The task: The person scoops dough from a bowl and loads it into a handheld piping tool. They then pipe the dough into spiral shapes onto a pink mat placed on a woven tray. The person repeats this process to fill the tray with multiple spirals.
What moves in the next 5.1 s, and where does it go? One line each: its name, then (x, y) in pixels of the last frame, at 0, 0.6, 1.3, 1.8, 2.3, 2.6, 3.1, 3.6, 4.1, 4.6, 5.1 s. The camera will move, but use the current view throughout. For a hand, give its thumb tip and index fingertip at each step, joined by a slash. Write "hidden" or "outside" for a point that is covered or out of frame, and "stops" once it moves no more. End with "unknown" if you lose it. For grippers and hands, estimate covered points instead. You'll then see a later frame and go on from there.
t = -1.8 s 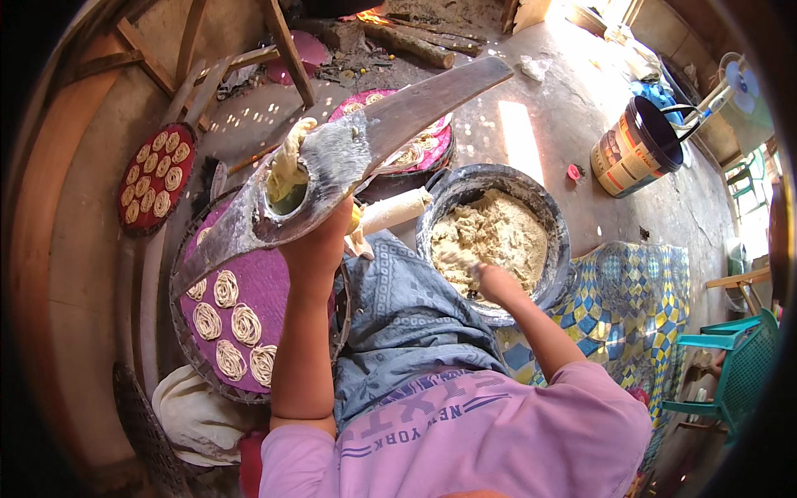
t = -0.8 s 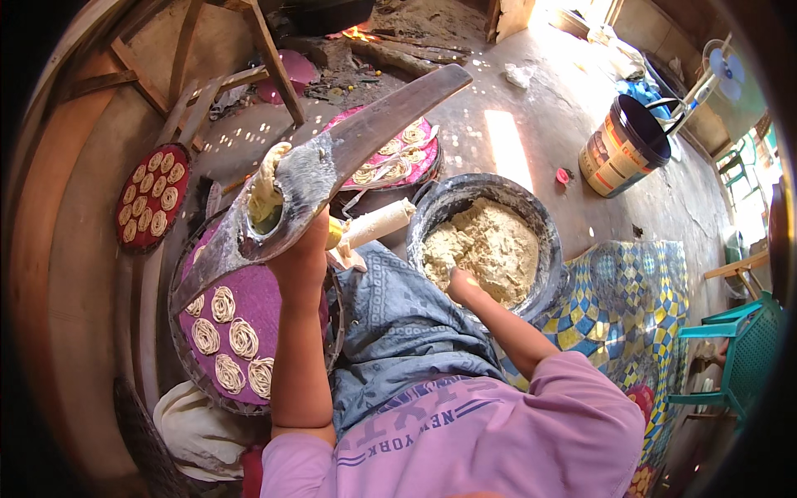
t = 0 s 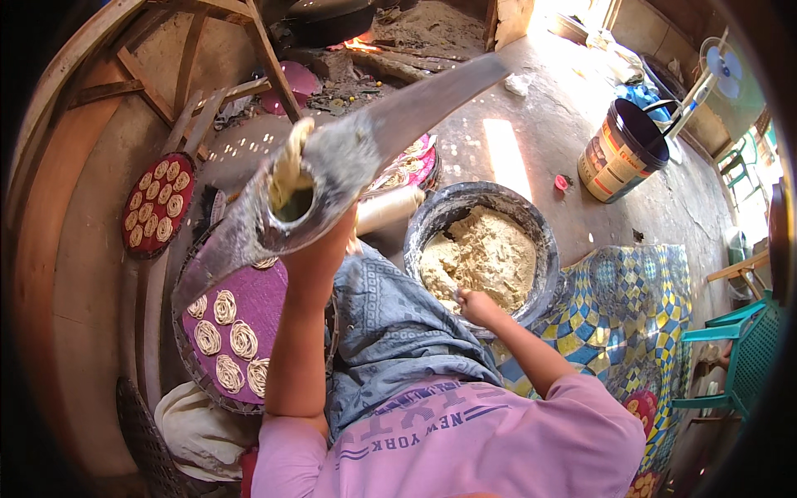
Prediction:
wooden dough press handle with brass barrel: (299, 197) (429, 179) (422, 165) (433, 168) (476, 195) (455, 163) (460, 146) (400, 110) (234, 246) (324, 360) (316, 331)
wooden plunger with handle: (364, 217) (364, 217) (364, 217) (364, 217) (364, 217) (364, 217) (364, 217) (364, 217) (416, 264) (300, 347) (304, 254)
wooden dough spatula: (448, 285) (500, 208) (509, 184) (504, 198) (506, 197) (520, 144) (501, 175) (492, 271) (503, 281) (515, 290) (515, 290)
left hand: (353, 183)/(310, 144) (446, 184)/(428, 159) (451, 163)/(437, 148) (470, 170)/(451, 147) (483, 185)/(471, 167) (471, 159)/(452, 145) (462, 144)/(456, 134) (419, 125)/(400, 104) (261, 235)/(251, 215) (363, 378)/(355, 330) (101, 311)/(136, 222)
right hand: (461, 298)/(459, 294) (565, 229)/(543, 232) (608, 246)/(595, 224) (598, 238)/(583, 218) (561, 229)/(550, 207) (587, 217)/(585, 188) (535, 225)/(524, 204) (506, 268)/(502, 253) (459, 229)/(377, 277) (353, 393)/(316, 294) (363, 245)/(344, 343)

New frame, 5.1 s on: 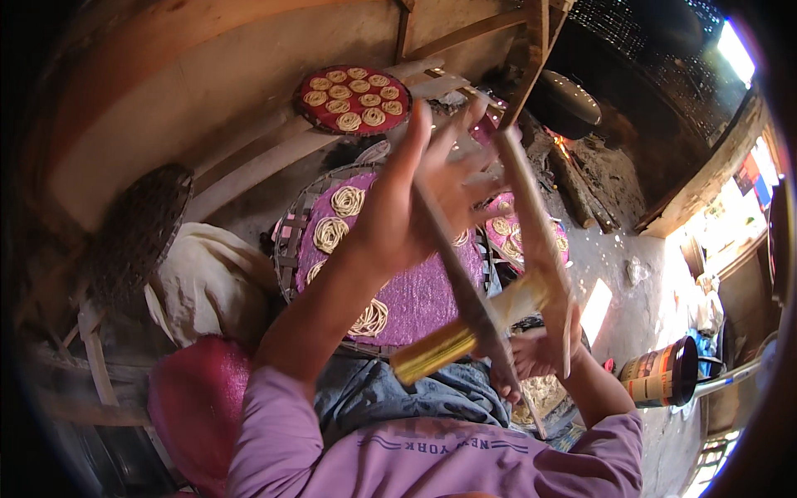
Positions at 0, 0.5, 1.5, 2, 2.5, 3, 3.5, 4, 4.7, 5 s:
wooden dough press handle with brass barrel: (473, 324) (435, 210) (427, 200) (433, 209) (473, 226) (492, 233) (486, 239) (463, 237) (424, 259) (443, 263)
wooden plunger with handle: (545, 274) (445, 164) (432, 159) (441, 176) (487, 191) (506, 200) (504, 212) (481, 210) (437, 239) (448, 247)
left hand: (421, 127)/(487, 123) (354, 123)/(388, 110) (325, 113)/(357, 102) (349, 122)/(374, 119) (382, 129)/(411, 125) (383, 134)/(417, 129) (391, 143)/(416, 142) (377, 137)/(400, 143) (317, 162)/(344, 165) (322, 165)/(349, 166)
right hand: (572, 300)/(480, 348) (488, 176)/(468, 214) (484, 177)/(470, 211) (481, 194)/(472, 227) (527, 202)/(510, 246) (543, 209)/(530, 248) (537, 223)/(526, 264) (507, 224)/(498, 258) (480, 238)/(480, 290) (496, 237)/(497, 285)

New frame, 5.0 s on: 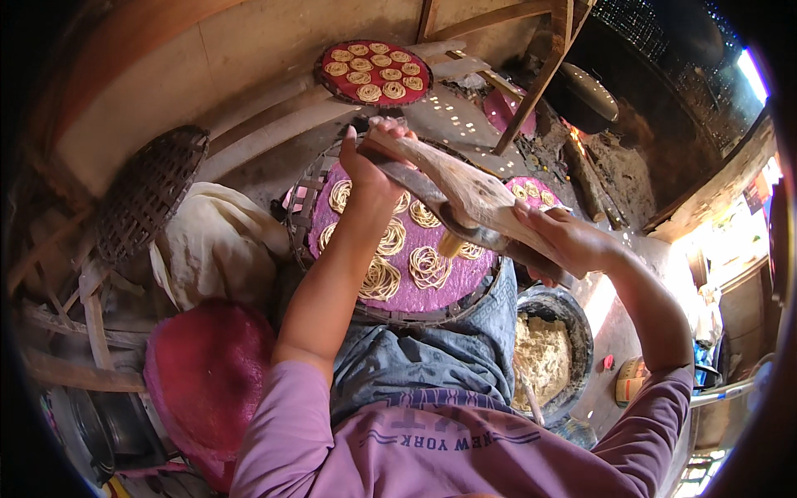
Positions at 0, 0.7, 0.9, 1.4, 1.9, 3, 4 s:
wooden dough press handle with brass barrel: (462, 228) (433, 220) (376, 222) (293, 356) (350, 334) (603, 261) (615, 236)
wooden plunger with handle: (476, 199) (448, 198) (401, 211) (328, 374) (382, 326) (642, 255) (647, 247)
round red-pink mat: (209, 376) (209, 376) (209, 376) (209, 376) (209, 376) (216, 379) (225, 379)
left hand: (345, 125)/(372, 127) (328, 103)/(351, 117) (187, 72)/(204, 94) (139, 308)/(198, 331) (158, 212)/(216, 272) (163, 372)/(149, 369) (180, 359)/(163, 364)
right hand: (517, 204)/(514, 256) (490, 220)/(482, 246) (521, 217)/(495, 218) (503, 256)/(489, 238) (460, 362)/(425, 318) (615, 311)/(574, 253) (621, 302)/(585, 241)

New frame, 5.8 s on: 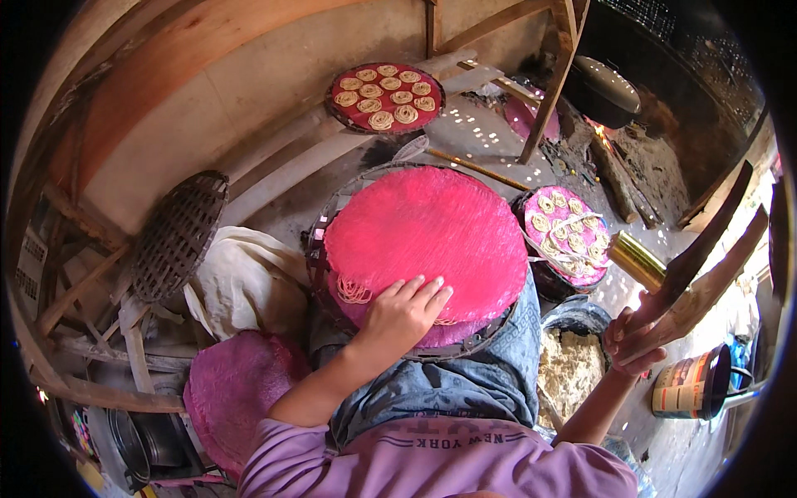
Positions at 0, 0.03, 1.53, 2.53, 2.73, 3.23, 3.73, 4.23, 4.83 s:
wooden dough press handle with brass barrel: (669, 279) (667, 279) (339, 193) (362, 200) (371, 181) (381, 168) (385, 175) (392, 164) (399, 154)
wooden plunger with handle: (700, 296) (698, 295) (344, 170) (365, 180) (374, 159) (383, 147) (387, 155) (393, 141) (404, 133)
left hand: (430, 309)/(446, 284) (427, 312)/(443, 288) (243, 159)/(261, 152) (265, 150)/(285, 152) (275, 139)/(296, 138) (283, 133)/(299, 132) (287, 136)/(303, 138) (349, 136)/(368, 152) (375, 158)/(374, 166)
right hand: (665, 364)/(638, 288) (664, 363)/(636, 288) (366, 164)/(399, 206) (396, 175)/(413, 207) (403, 152)/(427, 189) (408, 139)/(444, 173) (413, 148)/(449, 182) (435, 143)/(447, 179) (444, 143)/(454, 179)

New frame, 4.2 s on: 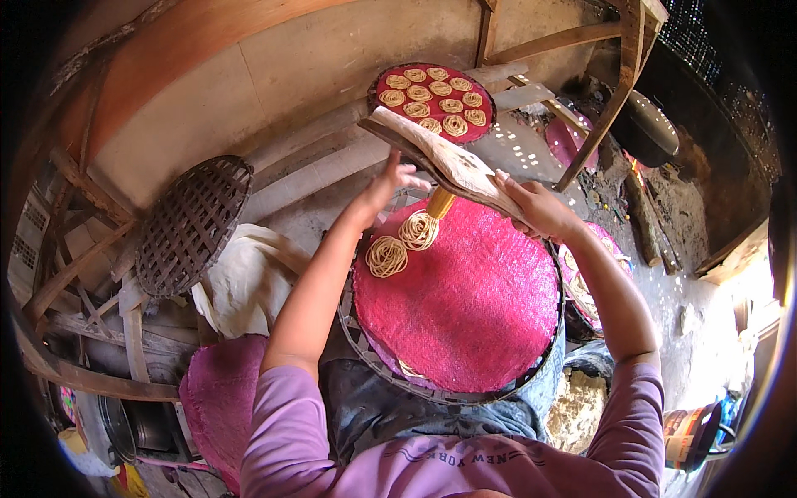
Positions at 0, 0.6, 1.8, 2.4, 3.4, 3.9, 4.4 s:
wooden dough press handle with brass barrel: (446, 187) (453, 175) (598, 426) (590, 364) (670, 343) (645, 364) (663, 361)
wooden plunger with handle: (458, 167) (471, 159) (669, 449) (676, 467) (723, 413) stops
wooden dough spatula: hidden hidden hidden (586, 463) (573, 416) (553, 430) (677, 431)
left hand: (398, 145)/(413, 162) (423, 173)/(417, 178) (583, 454)/(574, 448) (591, 395)/(597, 383) (674, 365)/(681, 346) (649, 357)/(662, 345) (664, 369)/(674, 349)
right hand: (498, 173)/(501, 212) (506, 173)/(507, 212) (632, 444)/(644, 403) (653, 435)/(648, 428) (558, 418)/(558, 415) (542, 435)/(538, 438) (630, 439)/(646, 423)

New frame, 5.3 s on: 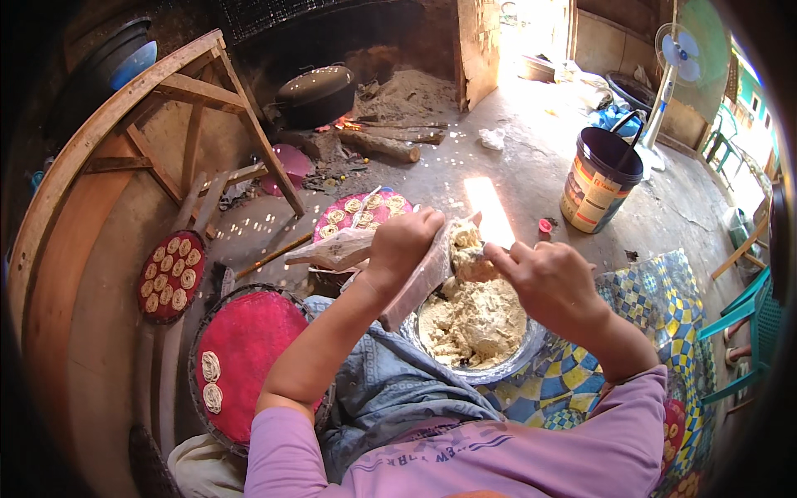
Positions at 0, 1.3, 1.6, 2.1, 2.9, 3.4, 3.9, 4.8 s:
wooden dough press handle with brass barrel: (436, 255) (437, 242) (412, 210) (425, 219) (229, 269) (273, 342) (262, 365) (187, 321)
wooden plunger with handle: (341, 250) (341, 250) (341, 250) (341, 250) (334, 292) (207, 319) (192, 317) (154, 302)
wooden dough spatula: (474, 254) (492, 244) (505, 244) (475, 228) hidden hidden hidden hidden
left hand: (433, 236)/(430, 222) (436, 219)/(435, 212) (427, 218)/(416, 202) (436, 224)/(422, 199) (260, 258)/(254, 251) (298, 349)/(286, 331) (139, 346)/(157, 291) (123, 327)/(124, 308)
right hand: (523, 268)/(499, 249) (536, 270)/(514, 248) (546, 272)/(533, 250) (500, 266)/(487, 262) (403, 271)/(374, 321) (294, 309)/(272, 263) (298, 283)/(302, 376) (186, 276)/(214, 287)

